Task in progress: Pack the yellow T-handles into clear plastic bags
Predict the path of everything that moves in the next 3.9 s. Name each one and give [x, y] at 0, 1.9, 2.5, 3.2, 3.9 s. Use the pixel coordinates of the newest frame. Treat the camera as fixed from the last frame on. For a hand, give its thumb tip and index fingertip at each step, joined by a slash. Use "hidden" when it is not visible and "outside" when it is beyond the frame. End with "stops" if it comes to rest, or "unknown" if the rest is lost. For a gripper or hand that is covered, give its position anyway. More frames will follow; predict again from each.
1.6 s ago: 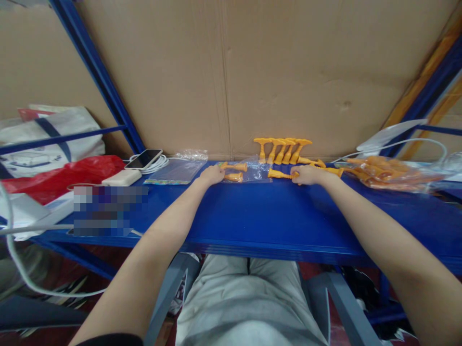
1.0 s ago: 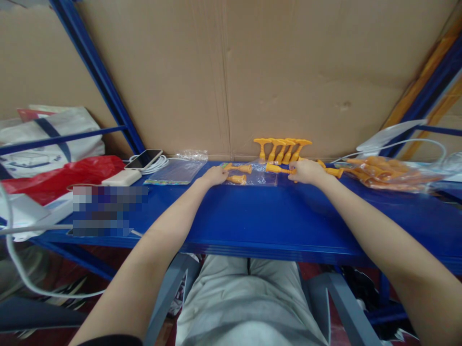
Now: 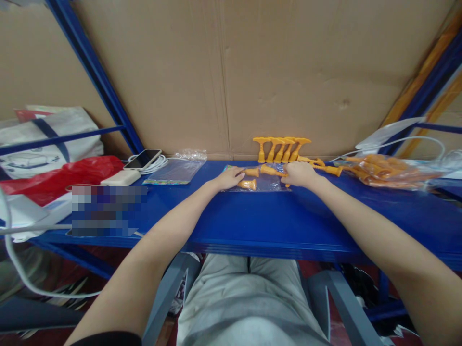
yellow T-handle: [271, 171] [258, 176] stops
left hand: [243, 174]/[245, 171] [238, 163]/[238, 165] [235, 161]/[239, 165] [243, 170]/[241, 165] [250, 175]/[250, 168]
right hand: [283, 178]/[286, 174] [268, 177]/[266, 168] [268, 178]/[271, 174] [267, 180]/[262, 171] [262, 181]/[262, 167]

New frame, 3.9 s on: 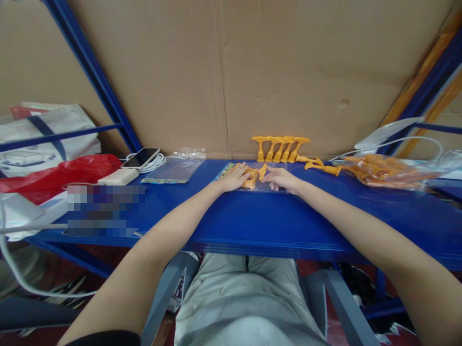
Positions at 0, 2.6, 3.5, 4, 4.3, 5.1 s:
yellow T-handle: [323, 168] [282, 174] [272, 178] [266, 177] [265, 178] [259, 179]
left hand: [249, 174]/[249, 167] [235, 173]/[240, 174] [239, 168]/[241, 169] [244, 168]/[246, 169] [243, 168]/[244, 169] [238, 165]/[238, 167]
right hand: [261, 180]/[261, 167] [282, 178]/[273, 176] [270, 181]/[274, 185] [266, 179]/[260, 175] [265, 182]/[263, 183] [269, 176]/[265, 176]

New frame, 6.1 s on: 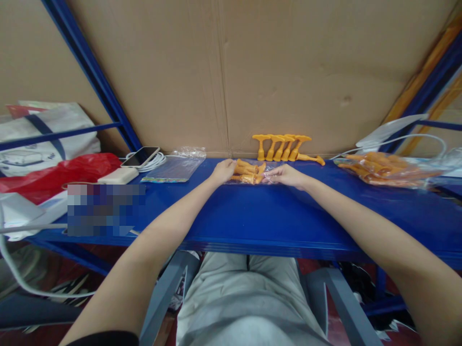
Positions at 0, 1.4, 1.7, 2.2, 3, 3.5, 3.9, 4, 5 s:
yellow T-handle: [310, 159] [310, 159] [312, 159] [314, 160] [314, 161] [314, 161] [314, 161] [314, 160] [299, 170]
right hand: [263, 181]/[260, 178] [314, 164]/[318, 162] [320, 165]/[324, 167] [318, 166]/[321, 162] [317, 166]/[319, 162] [325, 166]/[326, 162] unknown

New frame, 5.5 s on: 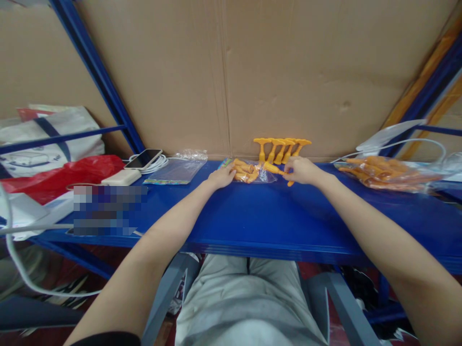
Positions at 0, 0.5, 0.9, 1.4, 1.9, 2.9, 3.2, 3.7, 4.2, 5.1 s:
clear plastic bag with yellow T-handles: [249, 172] [249, 172] [249, 172] [250, 172] [252, 173] [258, 176] [258, 177] [256, 177] [258, 179] [243, 179]
yellow T-handle: [278, 172] [285, 173] [285, 164] [284, 170] [273, 170] [267, 174] hidden hidden hidden hidden
left hand: [235, 169]/[234, 163] [235, 170]/[234, 163] [235, 169]/[234, 163] [235, 170]/[235, 164] [237, 171]/[237, 164] [244, 170]/[246, 164] [242, 167]/[245, 163] [239, 165]/[242, 162] [243, 170]/[247, 170] [236, 168]/[236, 173]
right hand: [285, 174]/[286, 176] [295, 174]/[293, 173] [295, 161]/[293, 160] [296, 167]/[292, 165] [284, 171]/[280, 170] [272, 180]/[264, 176] [272, 181]/[264, 174] [268, 178]/[263, 172] [267, 185]/[256, 179] [264, 178]/[267, 179]

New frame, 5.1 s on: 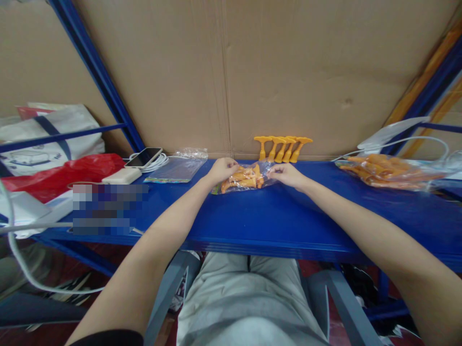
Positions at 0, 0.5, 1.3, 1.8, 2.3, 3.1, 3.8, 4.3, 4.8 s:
clear plastic bag with yellow T-handles: [244, 178] [250, 189] [257, 192] [256, 194] [255, 193] [255, 192] [252, 190] stops
left hand: [237, 167]/[236, 172] [232, 160]/[233, 169] [237, 170]/[236, 171] [244, 174]/[240, 171] [242, 174]/[244, 170] [235, 175]/[242, 173] [231, 172]/[238, 177] [231, 174]/[235, 178] [231, 176]/[235, 179]
right hand: [265, 177]/[267, 178] [274, 165]/[279, 162] [276, 173]/[277, 170] [272, 174]/[273, 173] stops

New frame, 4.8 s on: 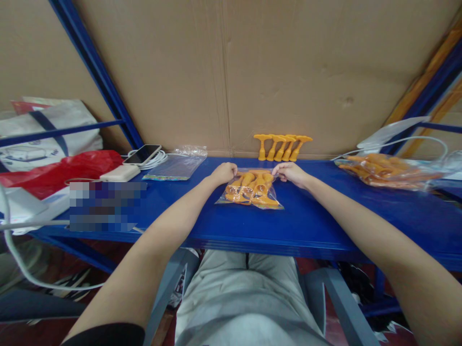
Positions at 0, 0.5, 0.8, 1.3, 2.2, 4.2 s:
clear plastic bag with yellow T-handles: [250, 187] [250, 188] [249, 188] [249, 191] [253, 194] [406, 157]
left hand: [230, 174]/[234, 177] [235, 172]/[236, 177] [238, 169]/[239, 175] [246, 169]/[250, 172] [249, 167]/[253, 169] [240, 172]/[244, 172]
right hand: [273, 173]/[273, 174] [268, 168]/[275, 176] [263, 172]/[271, 171] [266, 180]/[269, 183] [257, 181]/[258, 179] [427, 160]/[444, 152]

